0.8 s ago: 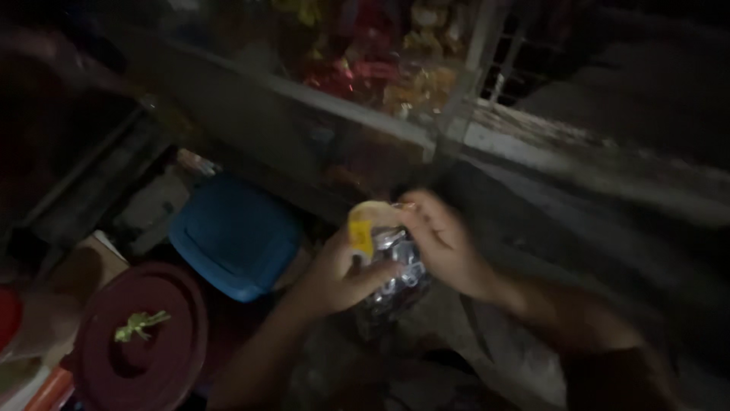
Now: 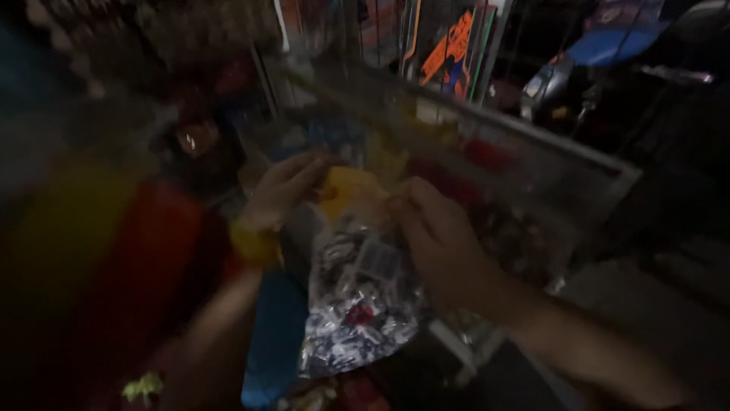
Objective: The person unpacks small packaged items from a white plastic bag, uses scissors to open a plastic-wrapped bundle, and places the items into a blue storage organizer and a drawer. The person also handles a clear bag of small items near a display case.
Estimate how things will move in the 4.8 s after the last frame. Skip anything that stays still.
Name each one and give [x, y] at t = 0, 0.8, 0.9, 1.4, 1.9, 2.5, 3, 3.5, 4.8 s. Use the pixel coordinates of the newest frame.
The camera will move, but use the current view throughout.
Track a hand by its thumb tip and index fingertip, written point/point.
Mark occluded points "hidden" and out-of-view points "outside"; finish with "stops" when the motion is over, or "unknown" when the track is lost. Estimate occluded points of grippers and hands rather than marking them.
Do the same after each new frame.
clear bag of wrapped candies with yellow top: [356, 280] [358, 237] [358, 236] [346, 190] [372, 194] [299, 173] [250, 155] [258, 144] [261, 131]
sliding glass display case lid: [456, 139] [441, 132] [440, 135] [476, 144] [495, 160] [459, 126] hidden hidden hidden
left hand: [308, 166]/[320, 162] [302, 55]/[296, 53] [308, 58]/[306, 60] [355, 68]/[360, 68] [384, 94]/[382, 80] [283, 143]/[287, 138] [232, 143]/[224, 135] [237, 128]/[227, 120] [242, 110]/[236, 99]
right hand: [398, 201]/[392, 212] [395, 184]/[395, 200] [397, 183]/[396, 199] [398, 136]/[397, 151] [402, 132]/[410, 139] [360, 89]/[365, 96] [355, 167]/[357, 167] [362, 166]/[359, 163] [350, 129]/[338, 119]

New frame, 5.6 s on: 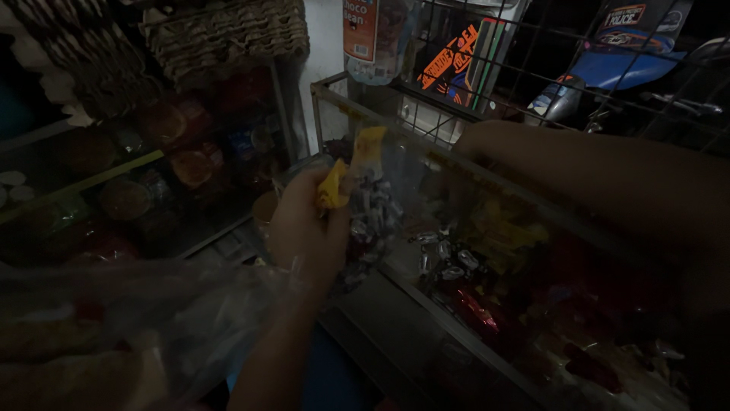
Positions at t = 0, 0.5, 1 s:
clear bag of wrapped candies with yellow top: [365, 211] [363, 211] [338, 207]
left hand: [348, 189]/[329, 173] [344, 190]/[326, 170] [311, 171]/[298, 165]
right hand: [447, 221]/[417, 199] [456, 196]/[426, 172] [413, 253]/[388, 249]

